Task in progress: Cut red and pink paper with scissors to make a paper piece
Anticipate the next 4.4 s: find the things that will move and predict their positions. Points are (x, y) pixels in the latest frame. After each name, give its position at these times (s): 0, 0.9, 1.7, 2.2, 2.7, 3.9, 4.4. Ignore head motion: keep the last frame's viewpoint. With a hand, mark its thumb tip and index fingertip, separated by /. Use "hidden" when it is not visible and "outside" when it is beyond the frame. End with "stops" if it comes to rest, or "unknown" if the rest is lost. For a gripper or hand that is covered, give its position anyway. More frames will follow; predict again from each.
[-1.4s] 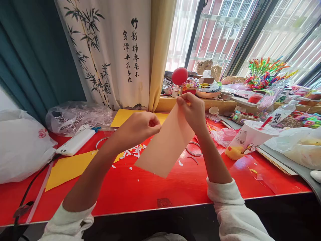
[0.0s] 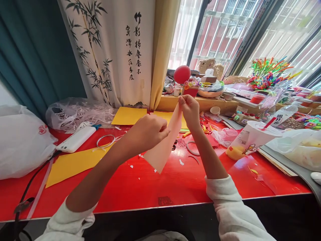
pink paper sheet: (167, 142) (177, 114) (163, 112) (168, 121) (168, 115) (170, 151) (163, 151)
left hand: (168, 128)/(158, 136) (172, 121)/(170, 107) (155, 100)/(142, 85) (162, 105)/(159, 94) (135, 96)/(129, 85) (163, 126)/(162, 128) (166, 122)/(161, 122)
right hand: (182, 95)/(181, 103) (185, 95)/(184, 101) (172, 104)/(174, 109) (163, 110)/(175, 116) (206, 93)/(204, 97) (170, 118)/(166, 118) (166, 119)/(164, 126)

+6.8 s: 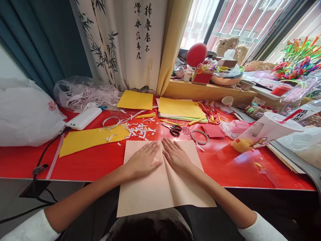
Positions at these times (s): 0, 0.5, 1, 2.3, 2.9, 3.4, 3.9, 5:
pink paper sheet: (166, 177) (165, 168) (163, 167) (165, 168) (165, 167) (164, 167) (166, 168) (164, 166)
left hand: (161, 162)/(159, 145) (160, 157)/(159, 142) (161, 154)/(159, 139) (164, 154)/(160, 140) (158, 155)/(156, 140) (161, 157)/(155, 141) (162, 157)/(155, 141) (155, 152)/(155, 140)

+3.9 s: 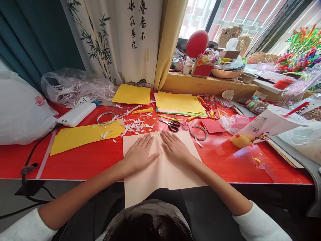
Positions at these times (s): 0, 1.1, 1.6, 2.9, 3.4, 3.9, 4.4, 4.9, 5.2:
pink paper sheet: (163, 165) (161, 162) (161, 160) (161, 160) (162, 160) (160, 160) (159, 155) stops
left hand: (159, 154)/(153, 137) (152, 149)/(152, 136) (156, 151)/(155, 138) (158, 151)/(154, 138) (156, 151)/(154, 138) (155, 151)/(153, 138) (155, 155)/(155, 140) (157, 159)/(154, 143) (157, 158)/(154, 142)

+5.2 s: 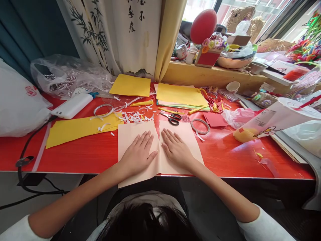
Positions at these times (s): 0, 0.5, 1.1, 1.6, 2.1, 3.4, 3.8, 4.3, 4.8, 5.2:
pink paper sheet: (160, 149) (161, 150) (163, 151) (172, 149) hidden hidden (229, 180) (225, 176) (223, 183) (222, 183)
pink paper half-sheet: hidden hidden hidden hidden (134, 155) (150, 114) (159, 105) (167, 97) stops
small red paper square: (215, 119) (215, 119) (215, 119) (215, 119) (215, 119) (215, 119) (215, 119) (215, 119) (217, 117) (210, 109)
left hand: (156, 152)/(153, 136) (156, 152)/(153, 136) (154, 153)/(151, 137) (152, 153)/(149, 136) (148, 153)/(145, 137) (133, 103)/(137, 97) unknown

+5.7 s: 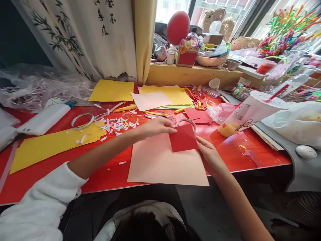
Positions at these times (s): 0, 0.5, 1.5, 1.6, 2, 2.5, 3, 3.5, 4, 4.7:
pink paper sheet: (167, 159) (141, 163) (148, 157) (153, 156) (151, 117) (150, 110) (159, 124) (154, 131) stops
small red paper square: (183, 138) (157, 141) (140, 118) (137, 120) stops
left hand: (179, 130)/(174, 133) (153, 134)/(149, 138) (136, 116)/(137, 116) (135, 116)/(136, 112) (140, 119)/(143, 119) (137, 115)/(140, 111) (145, 134)/(152, 118) (146, 122)/(149, 119) (146, 122)/(148, 120) (144, 120)/(147, 120)
right hand: (193, 139)/(188, 134) (163, 137)/(158, 138) (166, 139)/(163, 135) (166, 136)/(164, 133) (172, 106)/(175, 96) (186, 105)/(163, 106) (164, 117)/(162, 115) (159, 120)/(158, 122) (159, 121)/(159, 125) (159, 121)/(158, 125)

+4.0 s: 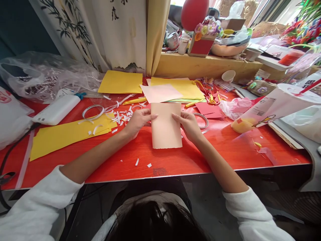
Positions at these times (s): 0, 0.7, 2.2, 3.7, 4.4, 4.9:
pink paper sheet: (166, 125) (167, 126) (178, 121) (160, 103) (160, 111) (158, 111)
left hand: (160, 115)/(161, 113) (157, 112)/(159, 113) (165, 130)/(164, 135) (149, 112)/(156, 101) (155, 109)/(157, 105) (153, 107)/(155, 105)
right hand: (173, 114)/(172, 118) (174, 114)/(171, 118) (179, 96)/(180, 99) (169, 100)/(167, 100) (164, 105)/(162, 104) (164, 107)/(163, 108)

